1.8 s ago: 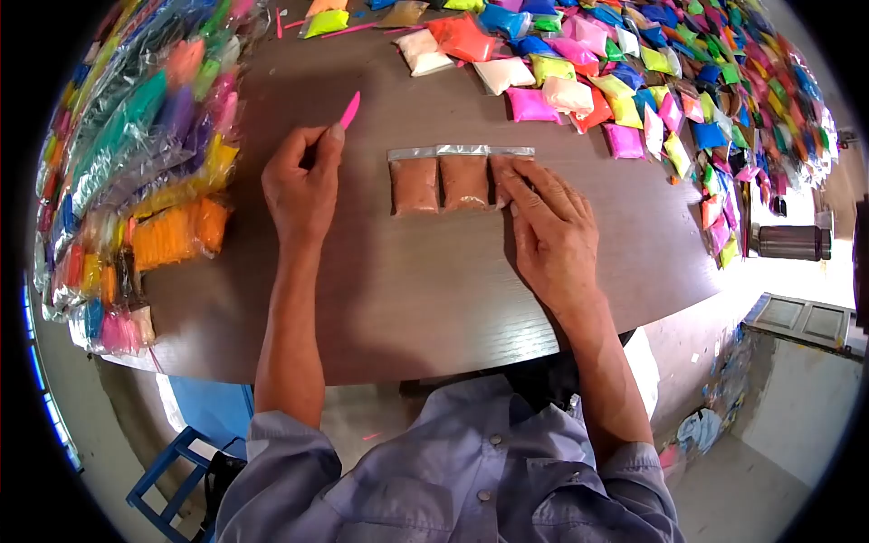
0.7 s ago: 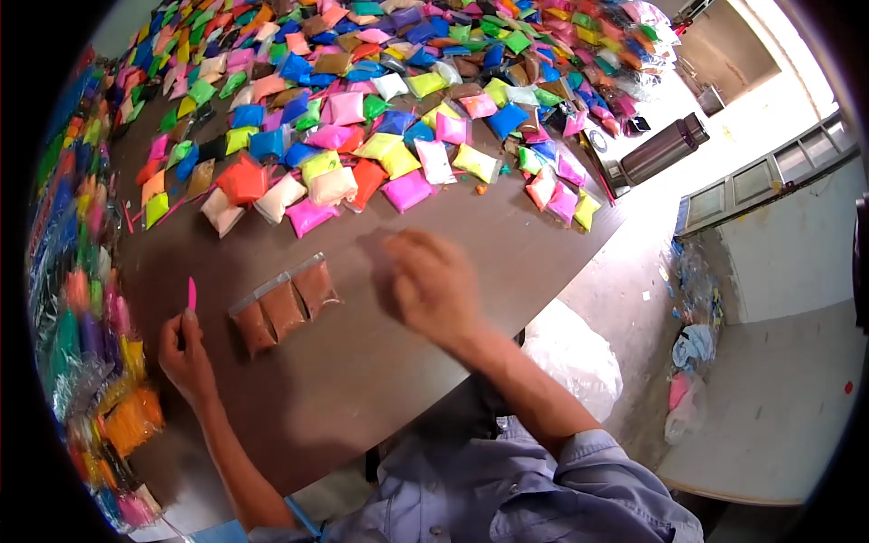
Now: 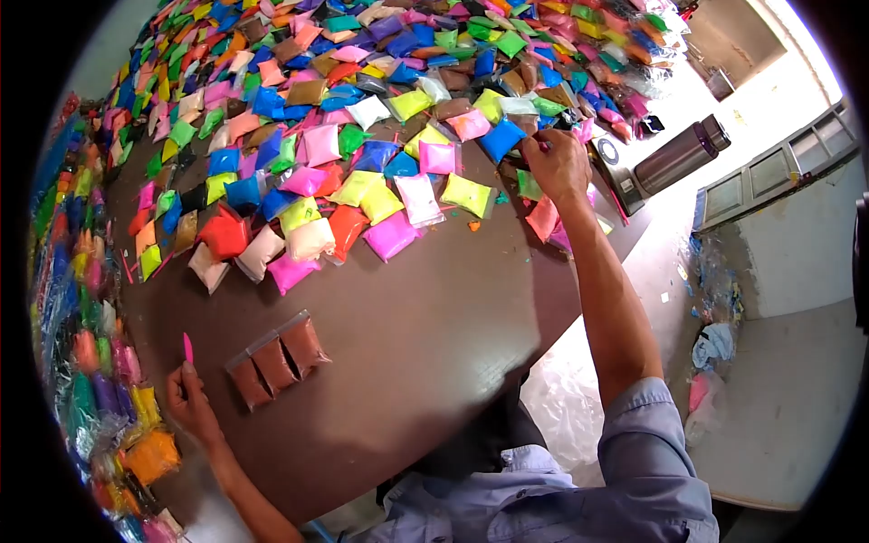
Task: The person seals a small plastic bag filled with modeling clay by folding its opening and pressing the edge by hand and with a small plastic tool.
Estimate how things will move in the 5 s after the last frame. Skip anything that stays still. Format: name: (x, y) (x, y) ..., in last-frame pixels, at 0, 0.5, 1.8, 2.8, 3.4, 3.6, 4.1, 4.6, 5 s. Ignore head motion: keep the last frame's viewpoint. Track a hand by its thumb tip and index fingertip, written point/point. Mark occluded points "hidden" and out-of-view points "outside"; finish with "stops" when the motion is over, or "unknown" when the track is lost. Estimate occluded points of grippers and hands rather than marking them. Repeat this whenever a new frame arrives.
small bag of brown clay: (542, 140) (466, 254) (356, 332) (346, 315) (353, 313) (380, 264) (410, 131) (397, 118) (397, 118)
right hand: (524, 136)/(538, 131) (478, 266)/(478, 268) (363, 380)/(364, 337) (349, 349)/(337, 330) (366, 344)/(354, 328) (388, 302)/(376, 281) (407, 149)/(407, 130) (431, 109)/(426, 101) (459, 103)/(458, 98)

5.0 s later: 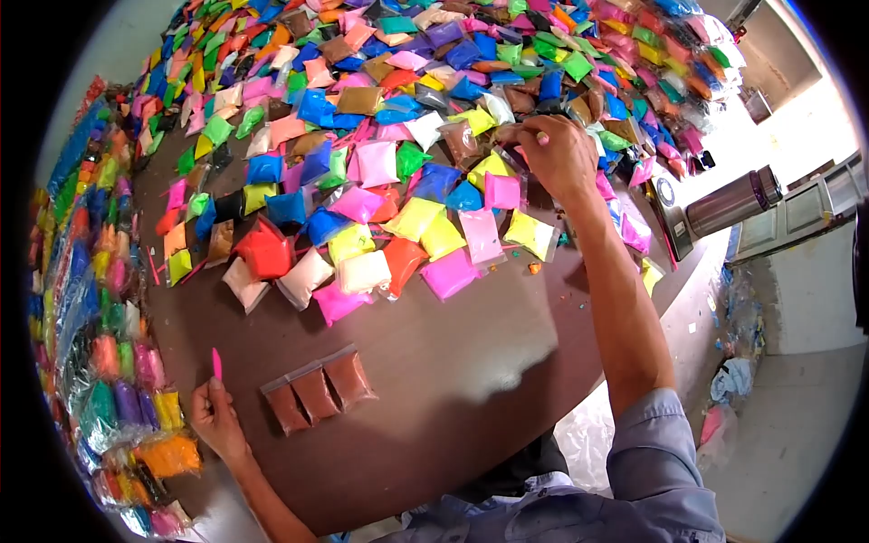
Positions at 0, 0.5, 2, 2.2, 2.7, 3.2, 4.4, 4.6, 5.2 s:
pink plastic clay tool: (217, 368) (217, 363) (241, 411) stops
small bag of brown clay: (511, 134) (508, 234) (421, 465) (420, 470) (450, 471) (459, 459) (530, 380) (526, 386) (529, 370)
left hand: (211, 381)/(218, 385) (211, 377)/(220, 383) (411, 471)/(405, 466) (410, 467)/(403, 460) (442, 478)/(435, 469) (454, 457)/(445, 466) (531, 373)/(521, 376) (529, 372)/(519, 377) (537, 376)/(518, 377)
right hand: (528, 133)/(526, 125) (539, 226)/(518, 254) (422, 486)/(435, 489) (426, 491)/(438, 496) (460, 475)/(452, 468) (476, 449)/(466, 450) (551, 361)/(540, 368) (546, 363)/(534, 372) (555, 361)/(537, 377)

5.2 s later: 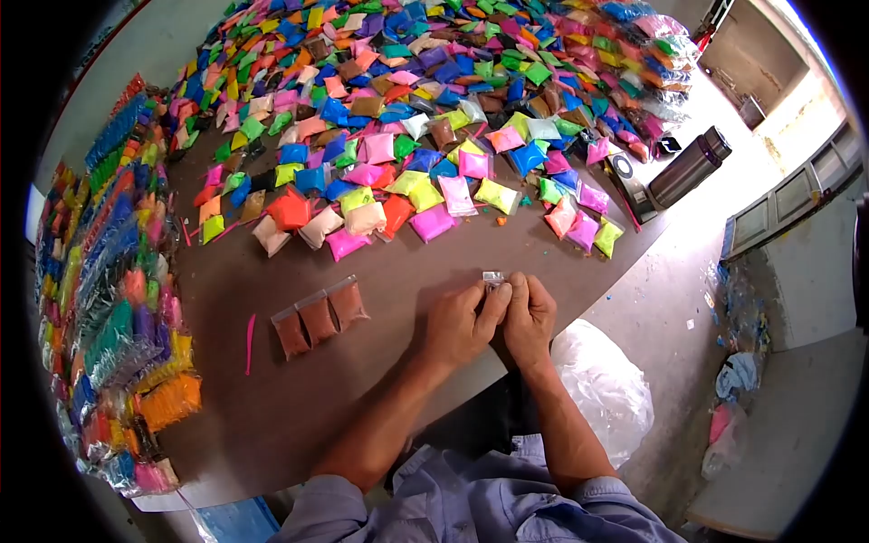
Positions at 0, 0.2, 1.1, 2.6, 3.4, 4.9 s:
left hand: (501, 292)/(488, 301) (495, 290)/(486, 300) (512, 296)/(492, 309) (495, 288)/(483, 300) (506, 297)/(488, 307) (485, 279)/(477, 290)

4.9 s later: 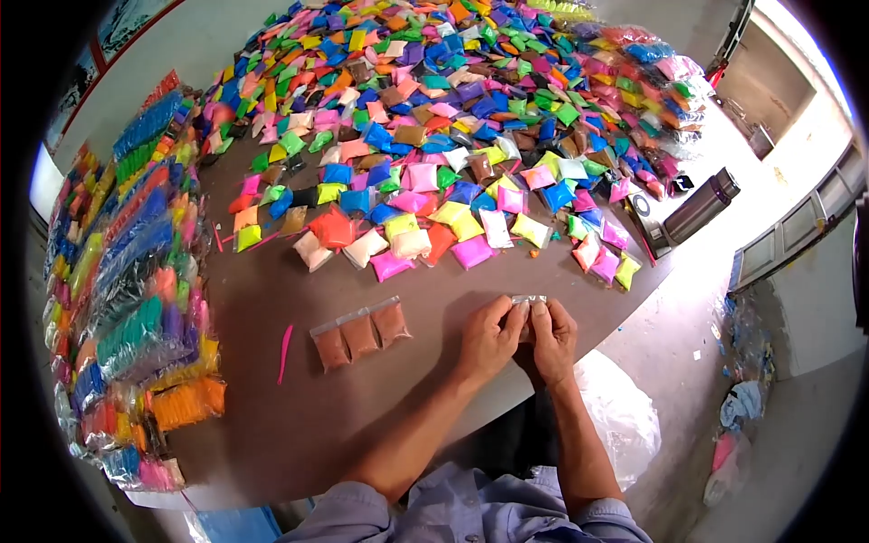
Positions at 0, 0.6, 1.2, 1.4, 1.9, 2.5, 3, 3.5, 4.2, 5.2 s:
small bag of brown clay: (528, 315) (530, 313) (536, 310) (529, 313) (477, 333) (460, 375) (459, 379) (462, 385) (460, 383) (450, 379)
left hand: (523, 305)/(514, 316) (526, 305)/(519, 312) (535, 315)/(526, 320) (526, 317)/(518, 322) (475, 349)/(477, 339) (457, 386)/(455, 392) (452, 383)/(447, 399) (454, 383)/(453, 387) (454, 385)/(450, 388) (439, 383)/(438, 382)
right hand: (537, 304)/(529, 318) (541, 305)/(531, 317) (550, 303)/(535, 311) (542, 307)/(526, 313) (487, 324)/(481, 333) (466, 367)/(464, 373) (467, 365)/(466, 370) (465, 374)/(460, 369) (466, 375)/(462, 368) (464, 387)/(457, 374)

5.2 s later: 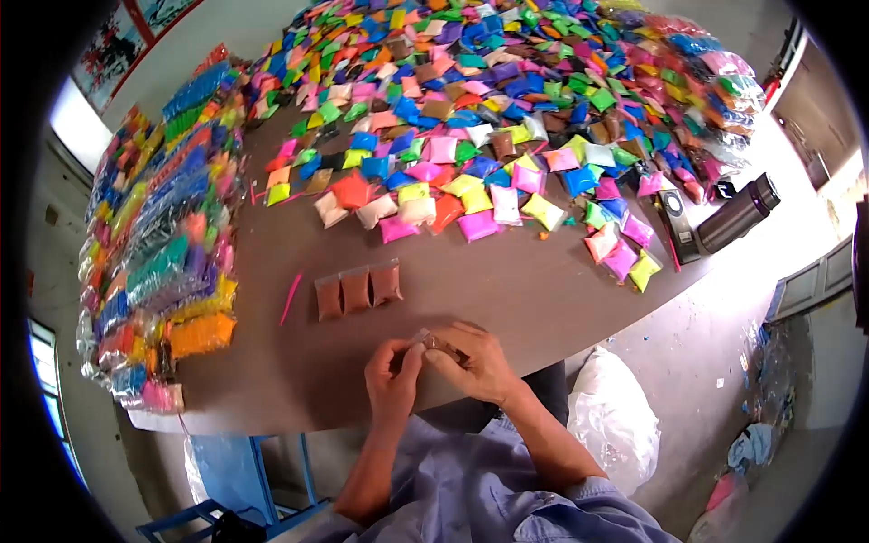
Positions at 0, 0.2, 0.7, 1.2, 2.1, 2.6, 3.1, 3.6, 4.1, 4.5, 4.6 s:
small bag of brown clay: (425, 345) (422, 343) (419, 351) (423, 355) (427, 341) (430, 340) (434, 343) (432, 333) stops
left hand: (417, 348)/(417, 347) (418, 347)/(420, 343) (408, 346)/(413, 342) (416, 345)/(417, 345) (425, 348)/(425, 352) (435, 354)/(430, 347) (446, 362)/(437, 350) (441, 354)/(431, 348) (441, 352)/(430, 352) (437, 355)/(432, 349) (436, 352)/(434, 344)
right hand: (433, 354)/(431, 340) (434, 355)/(425, 333) (432, 358)/(432, 347) (427, 360)/(429, 352) (440, 344)/(438, 340) (444, 338)/(440, 335) (442, 338)/(437, 335) (443, 333)/(442, 326) stops

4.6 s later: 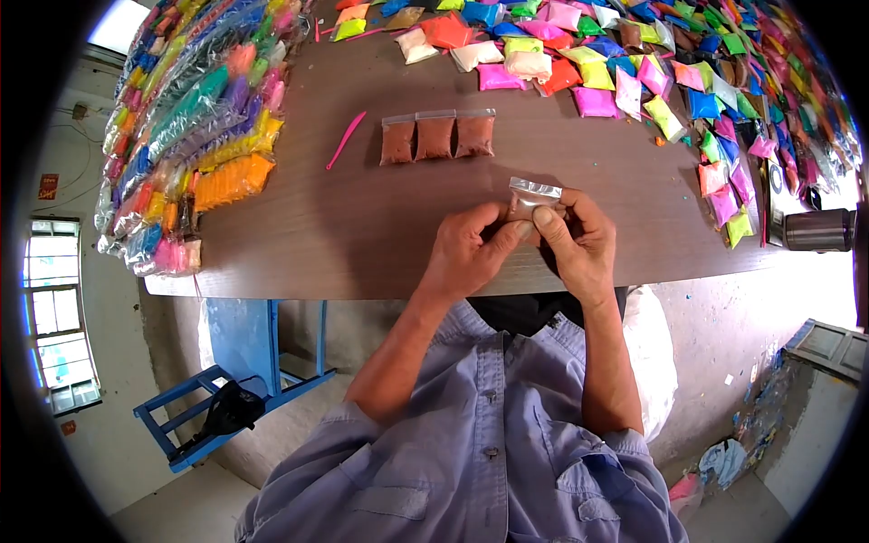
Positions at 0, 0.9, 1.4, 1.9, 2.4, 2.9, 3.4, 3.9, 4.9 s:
small bag of brown clay: (532, 205) (528, 214) (520, 220) (523, 222) (523, 223) (526, 224) (524, 220) (523, 211) (584, 235)
left hand: (524, 230)/(521, 220) (524, 223)/(520, 222) (516, 219)/(506, 226) (518, 220)/(509, 227) (519, 213)/(517, 218) (524, 218)/(521, 220) (527, 227)/(520, 229) (522, 227)/(512, 222) (332, 138)/(329, 138)
right hand: (539, 211)/(538, 197) (534, 216)/(534, 202) (529, 219)/(528, 210) (532, 217)/(531, 209) (532, 218)/(531, 210) (537, 215)/(533, 207) (535, 214)/(534, 203) (533, 212)/(532, 199) (604, 253)/(614, 238)

